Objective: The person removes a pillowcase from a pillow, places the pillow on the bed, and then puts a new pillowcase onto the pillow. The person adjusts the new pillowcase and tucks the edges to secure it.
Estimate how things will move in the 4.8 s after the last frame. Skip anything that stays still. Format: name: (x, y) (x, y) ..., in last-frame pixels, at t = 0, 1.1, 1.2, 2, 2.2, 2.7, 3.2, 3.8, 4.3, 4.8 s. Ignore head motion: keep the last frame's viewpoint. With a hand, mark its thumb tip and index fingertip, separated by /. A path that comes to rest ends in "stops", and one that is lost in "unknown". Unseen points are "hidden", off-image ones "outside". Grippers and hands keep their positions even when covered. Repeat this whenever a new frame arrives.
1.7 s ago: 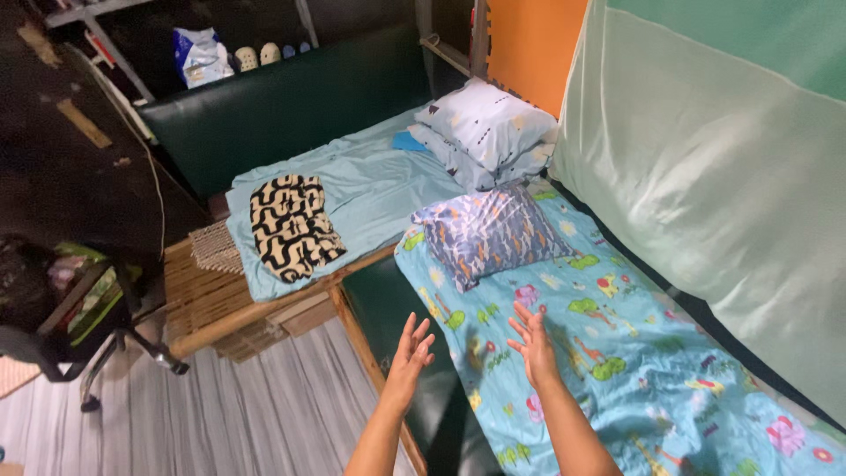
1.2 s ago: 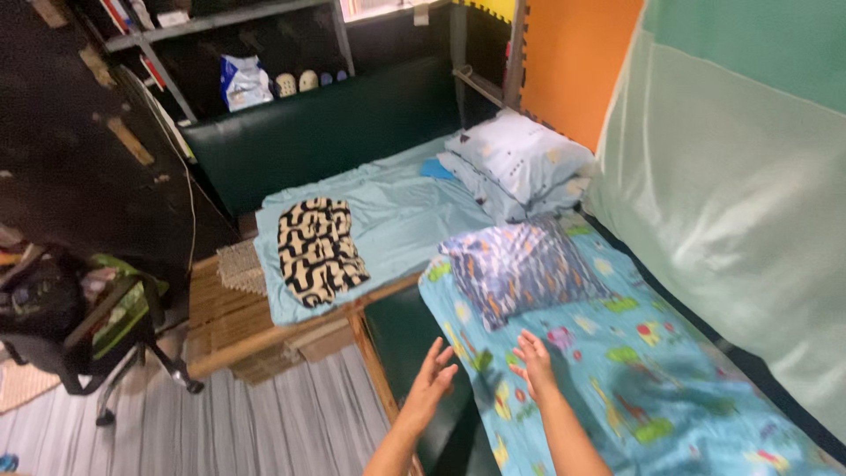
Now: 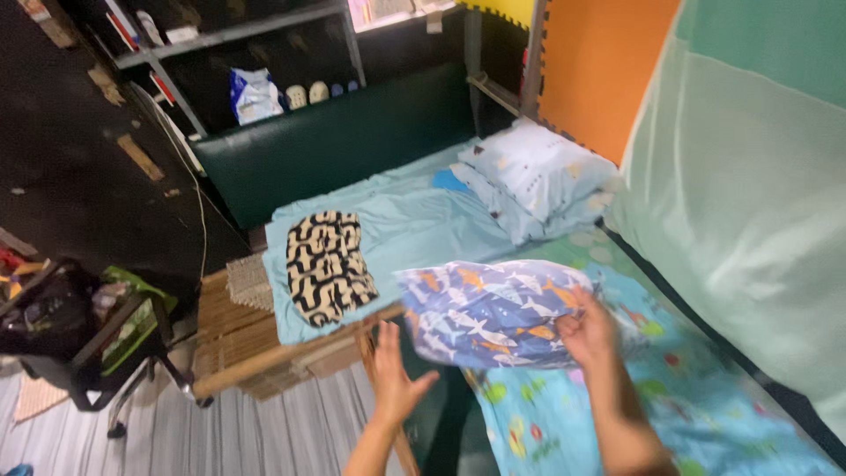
blue shark-print pillowcase: (500, 313) (521, 471) outside outside outside outside outside outside outside outside
left hand: (433, 375)/(392, 327) (382, 448)/(407, 426) (375, 442)/(376, 411) (457, 444)/(468, 427) (434, 447)/(453, 424) (451, 475)/(475, 455) outside outside (654, 462)/outside outside
right hand: (579, 291)/(577, 292) outside outside outside outside outside outside outside outside outside

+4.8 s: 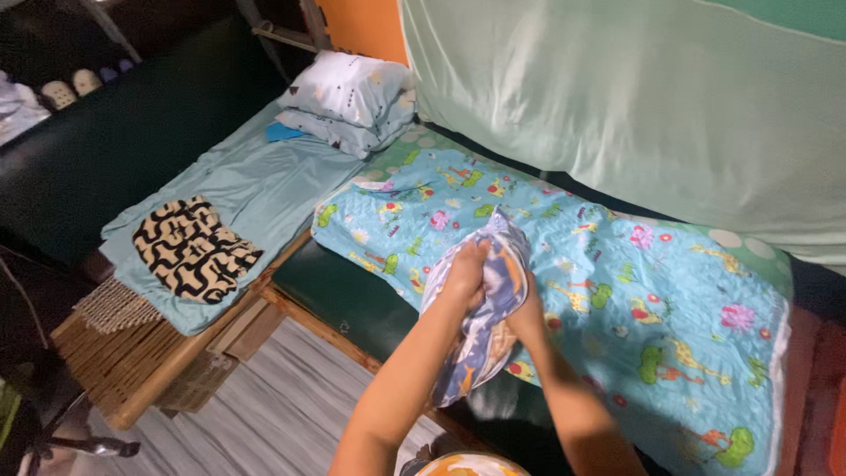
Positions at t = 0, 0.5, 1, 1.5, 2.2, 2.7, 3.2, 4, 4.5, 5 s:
blue shark-print pillowcase: (482, 307) (495, 368) (486, 352) (458, 379) (496, 354) (468, 364) (400, 339) (402, 265) (368, 278) (298, 328)
yellow and orange zigzag pillow: (498, 346) (490, 305) (501, 295) (479, 314) (468, 286) (504, 294) (467, 314) (478, 257) (466, 284) (440, 300)
left hand: (491, 245)/(497, 244) (418, 311)/(429, 290) (448, 312)/(442, 273) (445, 329)/(434, 291) (413, 268)/(369, 248) (427, 267)/(438, 261) (358, 255)/(357, 250) (443, 316)/(395, 291) (380, 287)/(386, 273) (364, 301)/(365, 280)
right hand: (496, 287)/(512, 261) (522, 289)/(527, 265) (521, 323)/(543, 279) (506, 288)/(497, 283) (534, 225)/(528, 253) (488, 294)/(498, 249) (472, 269)/(474, 257) (532, 205)/(522, 193) (508, 228)/(514, 229) (392, 333)/(395, 292)

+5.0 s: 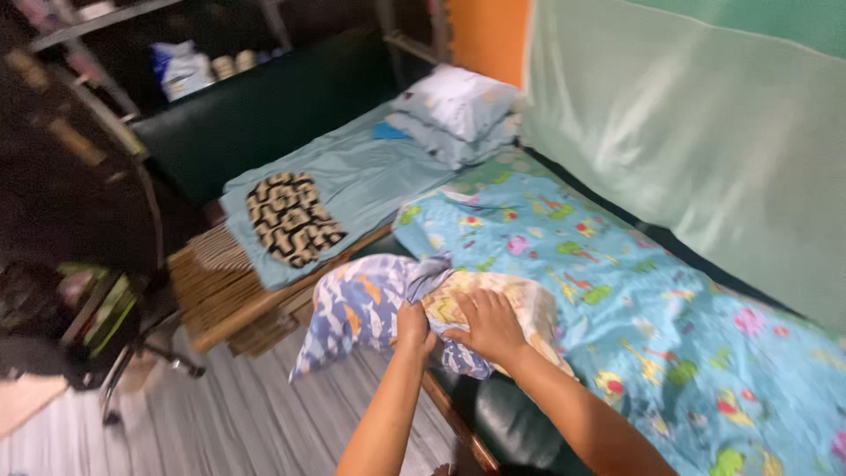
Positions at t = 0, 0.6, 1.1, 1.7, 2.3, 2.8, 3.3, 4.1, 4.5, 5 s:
blue shark-print pillowcase: (364, 304) (364, 336) (389, 331) (422, 315) (427, 322) (407, 304) (318, 327) (283, 409) stops
yellow and orange zigzag pillow: (502, 315) (473, 333) (485, 338) (491, 406) (522, 366) (580, 357) (472, 327) (433, 308) (477, 334) (511, 350)
left hand: (427, 297)/(433, 277) (327, 322)/(329, 303) (356, 308)/(365, 295) (425, 305)/(426, 280) (345, 271)/(343, 265) (317, 284)/(318, 273) (273, 321)/(223, 321) (371, 301)/(365, 285) (460, 297)/(455, 244) (468, 286)/(467, 293)
right hand: (448, 333)/(460, 295) (491, 277)/(511, 283) (474, 299)/(495, 302) (453, 365)/(467, 332) (556, 379)/(581, 379) (582, 321)/(590, 325) (500, 296)/(508, 305) (456, 284)/(462, 283) (496, 318)/(496, 321) (568, 354)/(579, 362)

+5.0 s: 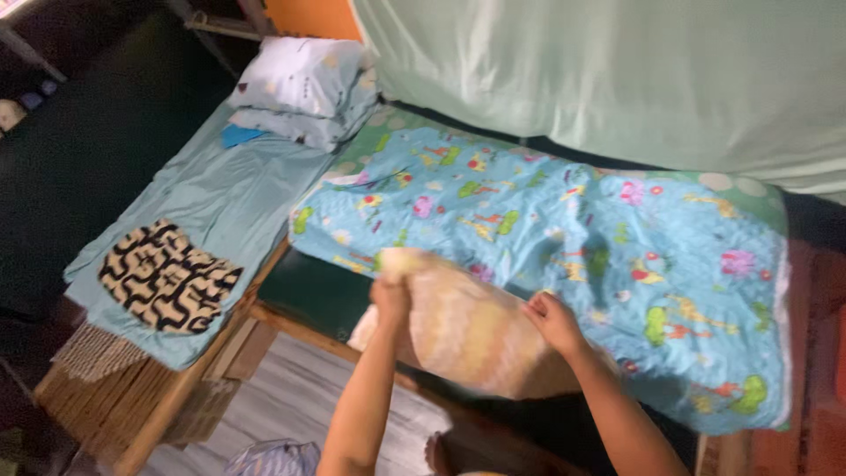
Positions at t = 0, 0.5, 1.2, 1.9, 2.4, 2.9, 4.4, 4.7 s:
yellow and orange zigzag pillow: (469, 331) (467, 306) (466, 300) (466, 289) (485, 323) stops
light blue animal-print blanket: (555, 258) (587, 248) (568, 228) (509, 199) (501, 205) (510, 204) (199, 448) outside
left hand: (402, 277)/(405, 283) (530, 350)/(499, 310) (522, 326)/(488, 296) (507, 323)/(503, 319) (489, 235)/(441, 222) (499, 208)/(495, 185) (244, 425)/(205, 390) (302, 335)/(297, 320)
right hand: (520, 305)/(531, 308) (589, 305)/(589, 305) (561, 264)/(566, 264) (578, 136)/(570, 127) (582, 139)/(565, 145) (544, 193)/(530, 176) (340, 318)/(343, 306) (369, 305)/(369, 296)

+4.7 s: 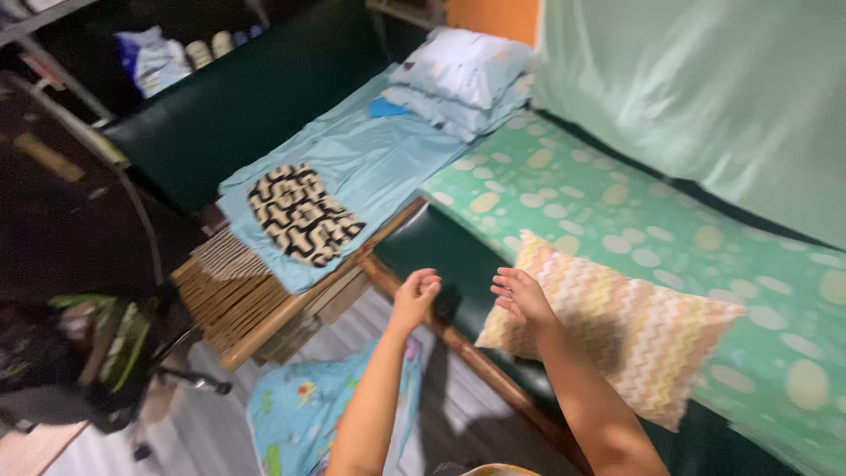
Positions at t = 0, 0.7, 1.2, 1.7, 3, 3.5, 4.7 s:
black and white plaid cloth: hidden hidden hidden outside outside outside (799, 278)
left hand: (438, 287)/(433, 272) (671, 311)/(677, 321) outside outside outside outside (804, 325)/(826, 286)
right hand: (502, 279)/(499, 272) (787, 397)/(783, 387) outside outside outside outside outside

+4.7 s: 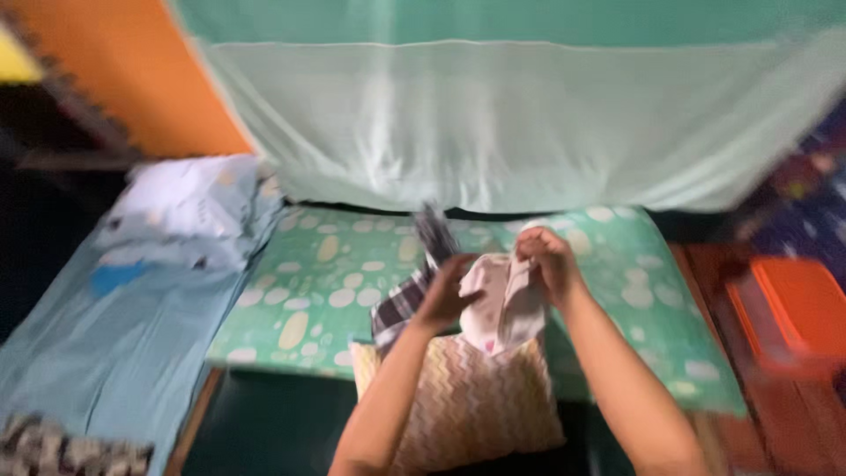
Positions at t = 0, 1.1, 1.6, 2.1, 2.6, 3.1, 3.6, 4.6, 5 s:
yellow and orange zigzag pillow: (460, 399) (460, 399) (460, 399) (460, 399) (460, 399) (460, 399) (460, 399) (522, 276) (539, 232)
black and white plaid cloth: (416, 284) (522, 262) stops
white pillowcase with pastel print: (502, 301) (415, 296) (435, 275) (426, 259) (422, 256) (461, 326) (451, 305) (390, 297) (366, 331)
left hand: (479, 289)/(472, 256) (411, 257)/(405, 256) (350, 271)/(350, 262) (325, 250)/(322, 252) (393, 209)/(404, 204) (398, 331)/(375, 298) (375, 339)/(381, 305) (339, 363)/(308, 333) (338, 384)/(302, 379)
right hand: (524, 247)/(521, 242) (425, 275)/(429, 238) (450, 257)/(445, 234) (484, 183)/(478, 172) (421, 311)/(425, 273) (449, 284)/(449, 277) (504, 258)/(502, 253) (506, 205)/(505, 195) (551, 140)/(558, 128)

